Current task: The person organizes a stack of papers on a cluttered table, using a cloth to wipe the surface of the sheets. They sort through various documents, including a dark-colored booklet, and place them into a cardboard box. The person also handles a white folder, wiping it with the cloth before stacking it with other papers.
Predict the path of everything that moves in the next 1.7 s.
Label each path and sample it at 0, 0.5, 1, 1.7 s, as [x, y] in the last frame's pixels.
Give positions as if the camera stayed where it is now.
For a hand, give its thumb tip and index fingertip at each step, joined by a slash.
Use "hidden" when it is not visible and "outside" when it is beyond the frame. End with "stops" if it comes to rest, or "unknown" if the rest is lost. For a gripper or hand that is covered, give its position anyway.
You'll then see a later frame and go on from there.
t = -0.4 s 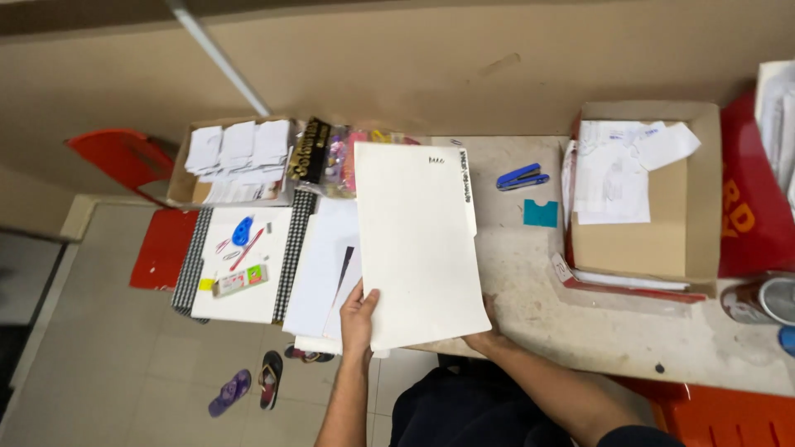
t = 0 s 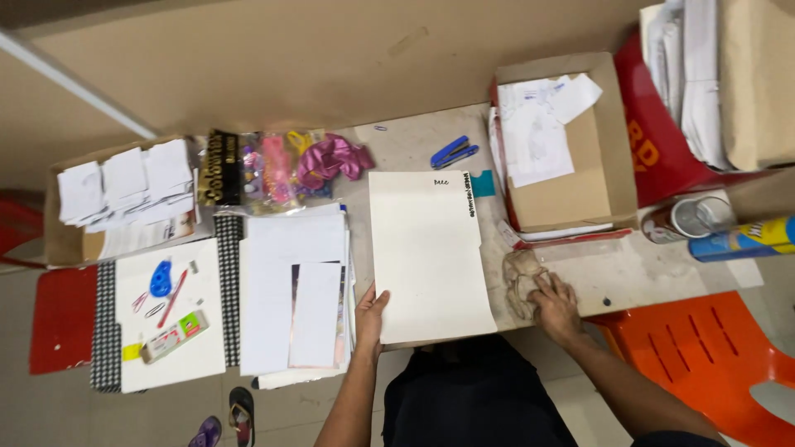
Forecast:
white folder: [429, 256] [455, 260] stops
beige cloth: [524, 283] [534, 293] [545, 299] [545, 299]
left hand: [387, 292]/[381, 280] [491, 329]/[488, 299] [553, 237]/[545, 217] [562, 168]/[544, 144]
right hand: [539, 309]/[531, 300] [543, 276]/[540, 259] [586, 264]/[583, 253] [593, 136]/[597, 127]

